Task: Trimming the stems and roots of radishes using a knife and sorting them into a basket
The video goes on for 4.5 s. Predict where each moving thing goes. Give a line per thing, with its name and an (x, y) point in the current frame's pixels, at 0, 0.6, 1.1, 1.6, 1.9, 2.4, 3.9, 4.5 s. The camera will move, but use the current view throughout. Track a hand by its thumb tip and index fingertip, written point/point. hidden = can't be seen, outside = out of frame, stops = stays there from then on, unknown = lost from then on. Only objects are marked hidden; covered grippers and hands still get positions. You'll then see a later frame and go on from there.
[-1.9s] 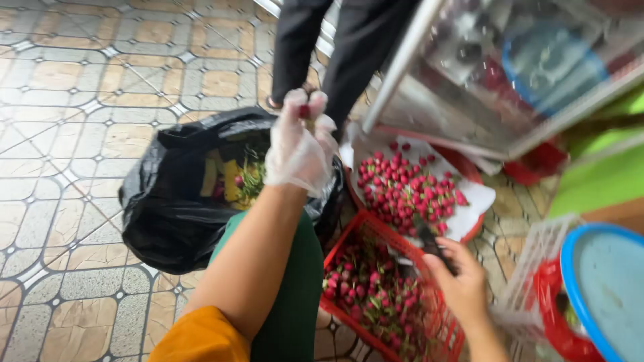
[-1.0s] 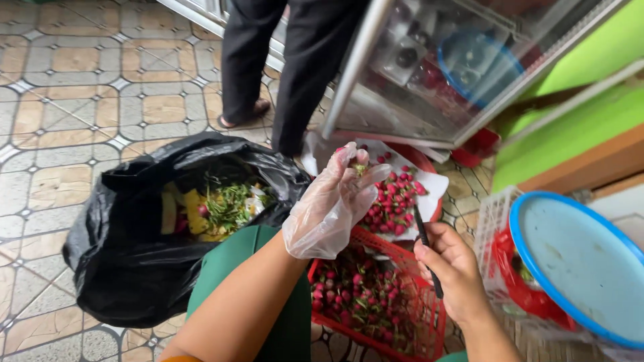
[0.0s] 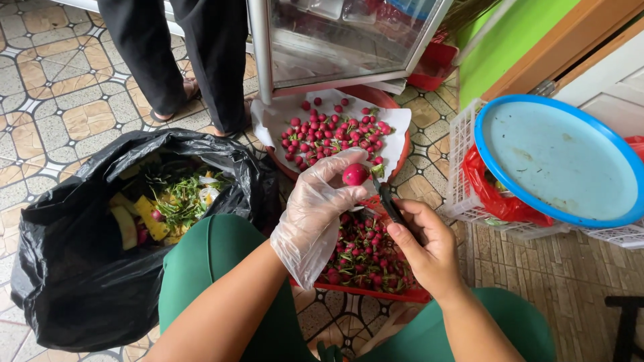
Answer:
black utility knife: (392, 209) (389, 211) (391, 208) (392, 211) (391, 211) (311, 189) (167, 209) (168, 186)
round red radish: (355, 175) (354, 183) (361, 181) (360, 185) (363, 188) (271, 174) (100, 236) (95, 223)
left hand: (379, 198)/(363, 155) (380, 200)/(362, 164) (378, 201)/(366, 161) (368, 196)/(374, 166) (373, 200)/(377, 169) (277, 187)/(280, 151) (103, 243)/(110, 215) (119, 225)/(86, 207)
right hand: (389, 223)/(389, 204) (385, 226)/(386, 209) (388, 222)/(389, 204) (386, 223)/(386, 205) (386, 226)/(388, 208) (317, 205)/(318, 187) (173, 220)/(172, 211) (175, 198)/(179, 197)

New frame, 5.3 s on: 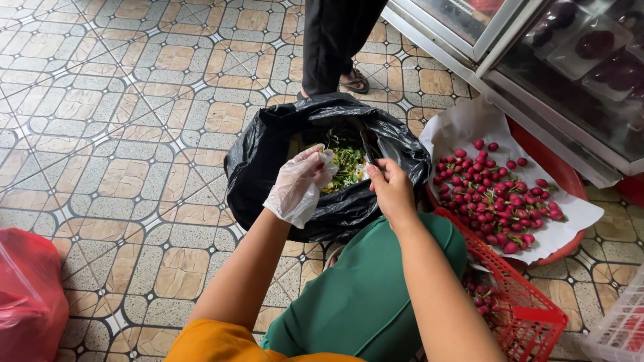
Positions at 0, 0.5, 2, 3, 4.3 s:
black utility knife: (374, 161) (389, 151) outside outside outside
left hand: (323, 153)/(322, 147) (325, 164)/(322, 150) (477, 195)/(476, 197) (460, 286)/(457, 288) (587, 274)/(574, 279)
right hand: (370, 166)/(368, 166) (386, 165)/(387, 155) outside outside outside

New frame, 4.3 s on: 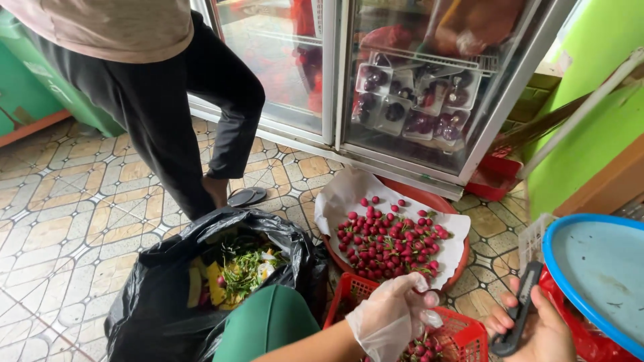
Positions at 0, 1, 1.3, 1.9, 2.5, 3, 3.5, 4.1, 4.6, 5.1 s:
black utility knife: (518, 307) (507, 313) (511, 317) (509, 318) (507, 319) (498, 316) (458, 303) (459, 301) (452, 298) (449, 297)
left hand: (426, 283)/(417, 293) (409, 288)/(412, 295) (412, 291)/(415, 297) (411, 292)/(414, 296) (415, 294)/(412, 297) (410, 287)/(410, 289) (408, 269)/(413, 271) (421, 293)/(414, 265) (417, 276)/(419, 263) (428, 293)/(417, 270)
right hand: (533, 285)/(515, 283) (518, 292)/(499, 290) (523, 295)/(504, 293) (519, 296)/(502, 295) (517, 297)/(500, 296) (506, 298)/(488, 295) (459, 311)/(454, 297) (459, 308)/(453, 296) (453, 310)/(448, 297) (447, 308)/(450, 290)

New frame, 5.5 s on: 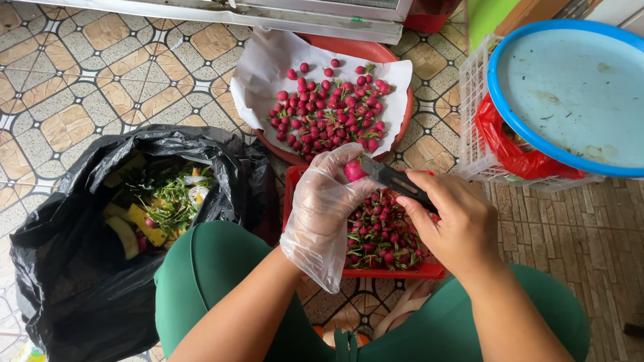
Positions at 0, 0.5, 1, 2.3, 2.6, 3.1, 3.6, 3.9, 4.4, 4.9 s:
black utility knife: (399, 183) (412, 183) (411, 185) (425, 184) (407, 185) (395, 191) (398, 184) (398, 190) (404, 185) (395, 196)
round red radish: (355, 170) (360, 168) (359, 167) (336, 162) (346, 168) (345, 172) (352, 173) (348, 173) (355, 177) (345, 174)
left hand: (386, 184)/(360, 150) (380, 187)/(362, 147) (377, 187)/(364, 148) (335, 158)/(351, 145) (338, 158)/(356, 154) (340, 161)/(354, 165) (348, 169)/(361, 157) (340, 163)/(361, 156) (339, 165)/(362, 183) (331, 158)/(367, 149)
right hand: (404, 196)/(409, 174) (419, 190)/(411, 172) (414, 194)/(409, 169) (440, 191)/(440, 176) (418, 200)/(414, 175) (404, 206)/(400, 180) (407, 200)/(408, 175) (407, 204)/(404, 178) (411, 200)/(407, 176) (404, 210)/(396, 184)

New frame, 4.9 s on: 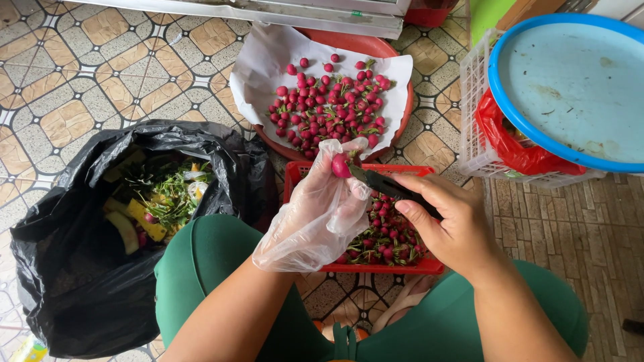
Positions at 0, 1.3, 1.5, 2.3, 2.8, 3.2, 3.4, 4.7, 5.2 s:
black utility knife: (392, 188) (393, 181) (395, 181) (392, 188) (393, 187) (393, 187) (395, 182) (503, 166) (518, 170)
left hand: (328, 151)/(364, 141) (333, 157)/(365, 142) (335, 160)/(368, 143) (327, 153)/(357, 146) (330, 157)/(358, 151) (331, 158)/(361, 150) (332, 156)/(363, 147) (305, 133)/(310, 139) (400, 181)/(395, 182)
right hand: (401, 203)/(394, 176) (399, 195)/(399, 171) (399, 194)/(398, 169) (399, 203)/(399, 178) (399, 201)/(398, 176) (399, 200)/(398, 175) (402, 195)/(397, 171) (508, 167)/(503, 191) (535, 167)/(533, 203)

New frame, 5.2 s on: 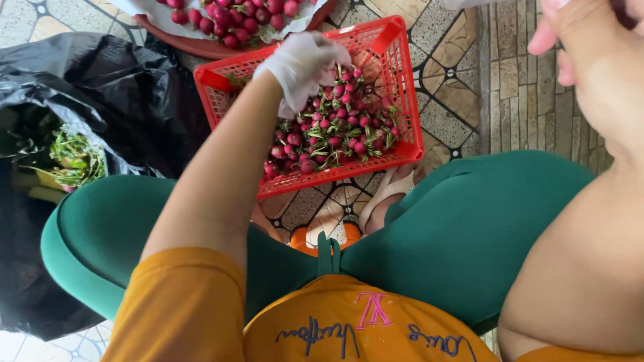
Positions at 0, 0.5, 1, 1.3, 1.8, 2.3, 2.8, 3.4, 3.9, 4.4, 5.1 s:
black utility knife: outside outside outside outside (356, 93) (301, 124) (363, 69) (316, 118) (318, 119) (318, 116) (314, 120)
red radish with green stem: hidden hidden hidden (336, 91) (236, 138) (186, 131) (244, 108) (238, 111) (222, 113) (224, 115) (232, 110)
left hand: (346, 55)/(343, 56) (367, 128)/(367, 125) (362, 116)/(362, 108) (341, 106)/(357, 81) (229, 160)/(257, 105) (177, 155)/(212, 90) (276, 122)/(247, 61) (270, 121)/(246, 73) (250, 130)/(229, 68) (256, 131)/(228, 75) (265, 124)/(233, 68)
right hand: outside/(547, 51) outside/(559, 35) outside/(536, 43) (457, 3)/outside (368, 115)/(353, 73) (311, 142)/(306, 106) (365, 93)/(360, 47) (324, 136)/(312, 99) (327, 137)/(315, 99) (327, 132)/(319, 97) (320, 135)/(318, 97)

